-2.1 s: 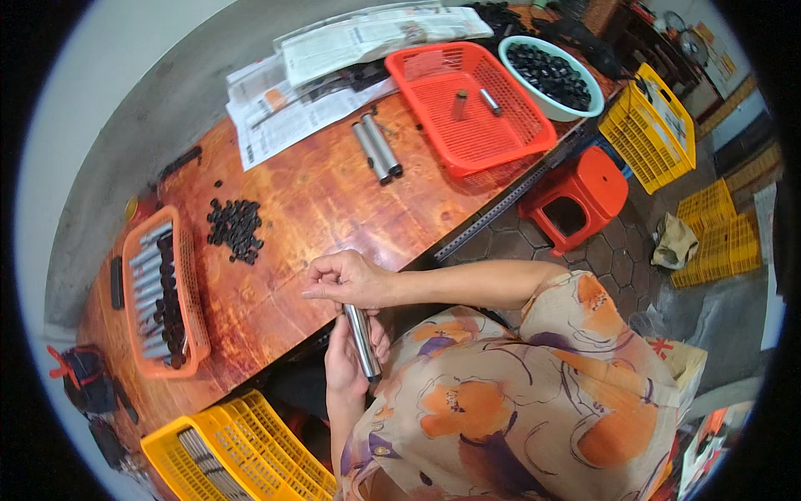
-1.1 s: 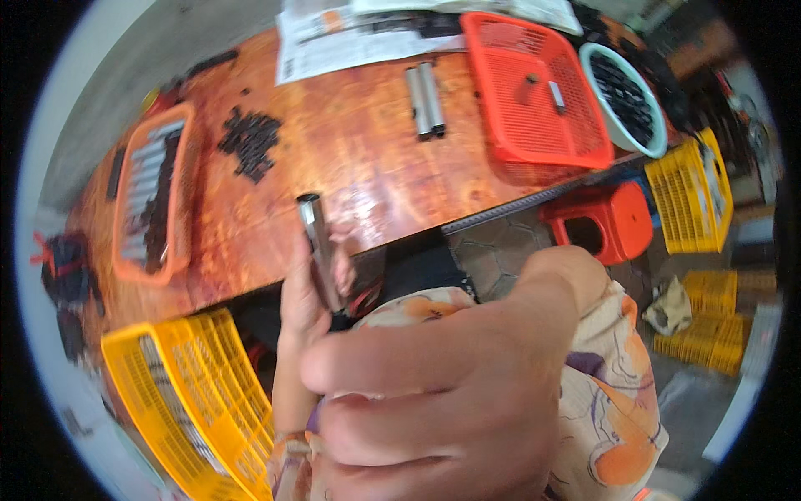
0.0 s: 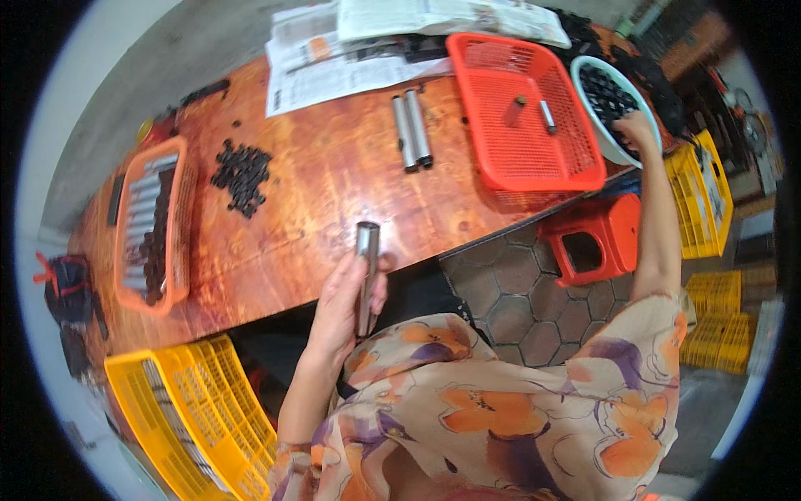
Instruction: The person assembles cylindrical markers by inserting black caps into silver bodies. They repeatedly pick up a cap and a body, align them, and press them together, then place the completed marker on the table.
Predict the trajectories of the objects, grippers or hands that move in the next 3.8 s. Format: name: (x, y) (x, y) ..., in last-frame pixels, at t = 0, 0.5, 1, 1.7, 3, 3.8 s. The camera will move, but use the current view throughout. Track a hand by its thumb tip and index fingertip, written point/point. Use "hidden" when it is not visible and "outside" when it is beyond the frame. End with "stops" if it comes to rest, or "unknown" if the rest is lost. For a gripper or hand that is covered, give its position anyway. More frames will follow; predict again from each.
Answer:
silver metal tube: (365, 276) (373, 269) (357, 284) (376, 277) (357, 190) (356, 148)
black round end cap: hidden (533, 125) (365, 239) hidden hidden (386, 177)
left hand: (360, 256)/(385, 261) (372, 255)/(392, 254) (361, 274)/(377, 264) (390, 285)/(369, 265) (274, 272)/(281, 262) outside
right hand: (620, 125)/(624, 129) (541, 118)/(526, 114) (358, 223)/(344, 233) (344, 204)/(337, 234) (379, 213)/(375, 179) (382, 187)/(382, 155)

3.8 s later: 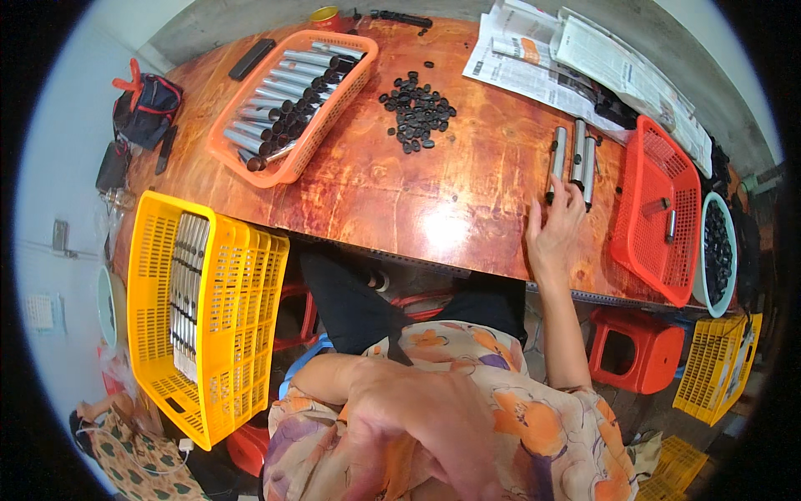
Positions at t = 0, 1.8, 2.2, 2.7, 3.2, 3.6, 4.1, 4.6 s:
silver metal tube: hidden (403, 187) (400, 176) (395, 177) (434, 232) (424, 231) (439, 232) (446, 243)
long black plastic insert: hidden hidden hidden (577, 68) (484, 189) (470, 201) (506, 202) (505, 210)
left hand: outside (412, 191)/(403, 173) (411, 186)/(403, 184) (417, 188)/(403, 180) (453, 224)/(467, 214) (437, 214)/(456, 218) (436, 214)/(449, 192) (468, 260)/(467, 215)
right hand: (541, 202)/(559, 178) (578, 119)/(579, 114) (609, 110)/(610, 109) (581, 75)/(580, 64) (504, 165)/(488, 130) (490, 195)/(497, 136) (505, 213)/(495, 206) (498, 207)/(477, 223)

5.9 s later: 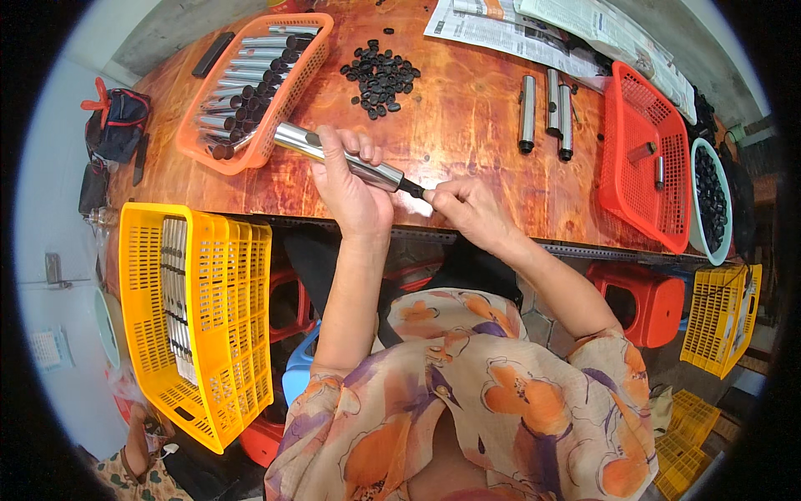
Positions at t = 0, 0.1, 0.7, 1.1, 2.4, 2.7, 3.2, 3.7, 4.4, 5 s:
silver metal tube: (339, 157) (340, 160) (373, 171) (361, 179) (359, 174) (372, 179) (374, 169) (364, 182) (371, 186) (380, 196)
long black plastic insert: (413, 189) (416, 190) (443, 221) (438, 211) (450, 196) (442, 204) (441, 175) (440, 194) (444, 191) (455, 205)
left hand: (318, 131)/(339, 141) (334, 133)/(353, 149) (354, 140)/(376, 156) (327, 154)/(356, 166) (327, 124)/(337, 161) (340, 128)/(352, 167) (341, 140)/(354, 147) (322, 146)/(347, 179) (336, 147)/(355, 178) (349, 152)/(363, 194)
right hand: (429, 196)/(433, 212) (427, 196)/(431, 210) (483, 181)/(462, 141) (503, 160)/(473, 121) (525, 157)/(491, 99) (502, 159)/(472, 92) (450, 184)/(443, 169) (460, 169)/(443, 178) (459, 162)/(437, 178) (471, 176)/(454, 178)

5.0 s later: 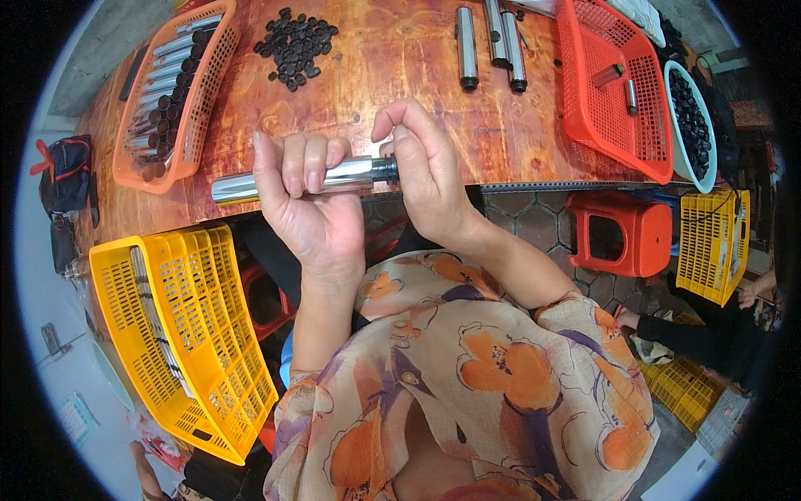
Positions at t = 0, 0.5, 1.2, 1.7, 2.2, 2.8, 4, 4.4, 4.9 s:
silver metal tube: (294, 180) (298, 183) (318, 183) (333, 168) (381, 133) (363, 167) (350, 165) (366, 166) (370, 168)
long black plastic insert: (384, 169) (387, 171) (401, 181) (409, 187) hidden hidden hidden hidden hidden
small black oval button: hidden hidden hidden hidden hidden hidden (377, 71) (375, 99) (371, 147)
left hand: (248, 141)/(276, 183) (259, 142)/(285, 179) (268, 152)/(305, 128) (291, 134)/(324, 135) (405, 144)/(380, 111) (346, 140)/(381, 152) (328, 146)/(364, 149) (340, 146)/(379, 153) (364, 153)/(384, 146)
right hand: (399, 131)/(380, 137) (397, 137)/(385, 138) (391, 107)/(324, 135) (400, 97)/(346, 125) (370, 108)/(369, 87) (382, 101)/(373, 99) (380, 67)/(371, 70) (360, 141)/(353, 133) (382, 126)/(384, 126)

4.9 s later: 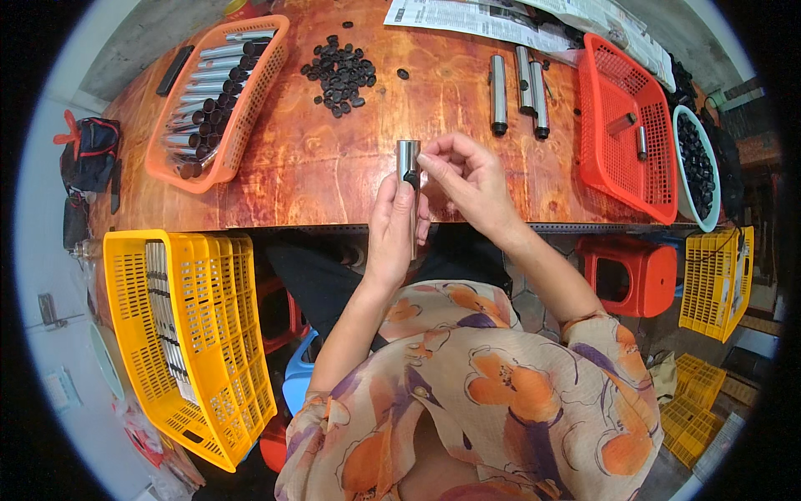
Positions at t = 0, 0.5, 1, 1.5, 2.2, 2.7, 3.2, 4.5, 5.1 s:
silver metal tube: (408, 198) (411, 182) (424, 185) (418, 195) (408, 180) (424, 182) (404, 191) (416, 199) (433, 236)
small black oval button: (411, 179) (424, 182) (433, 190) (420, 188) (418, 179) (437, 176) (432, 183) (418, 186) (432, 208)
left hand: (405, 184)/(421, 180) (417, 198)/(394, 157) (437, 209)/(416, 155) (417, 191)/(436, 181) (424, 187)/(408, 167) (431, 194)/(435, 177) (425, 185)/(425, 166) (409, 186)/(432, 183) (417, 193)/(462, 220)
right hand: (424, 161)/(425, 161) (426, 192)/(432, 184) (434, 192)/(436, 205) (446, 167)/(442, 143) (430, 182)/(440, 177) (441, 186)/(447, 180) (441, 201)/(438, 169) (435, 192)/(444, 184) (435, 171)/(424, 177)

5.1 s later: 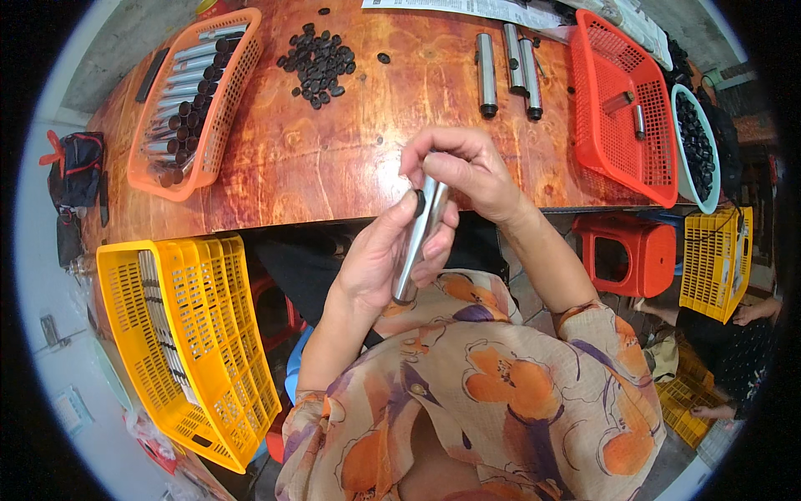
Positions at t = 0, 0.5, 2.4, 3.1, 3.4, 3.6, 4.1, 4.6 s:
silver metal tube: (421, 232) (431, 201) (425, 228) (410, 252) (408, 235) (411, 240) (408, 234) (411, 230)
left hand: (401, 187)/(451, 213) (431, 200)/(447, 196) (434, 231)/(434, 221) (417, 223)/(422, 236) (432, 231)/(430, 238) (436, 240)/(432, 246) (432, 230)/(427, 239) (427, 237)/(430, 231)
right hand: (419, 163)/(409, 169) (433, 152)/(422, 159) (400, 183)/(423, 199) (362, 181)/(363, 155) (362, 187)/(357, 157) (371, 187)/(362, 160) (361, 188)/(352, 155) (383, 164)/(386, 177)

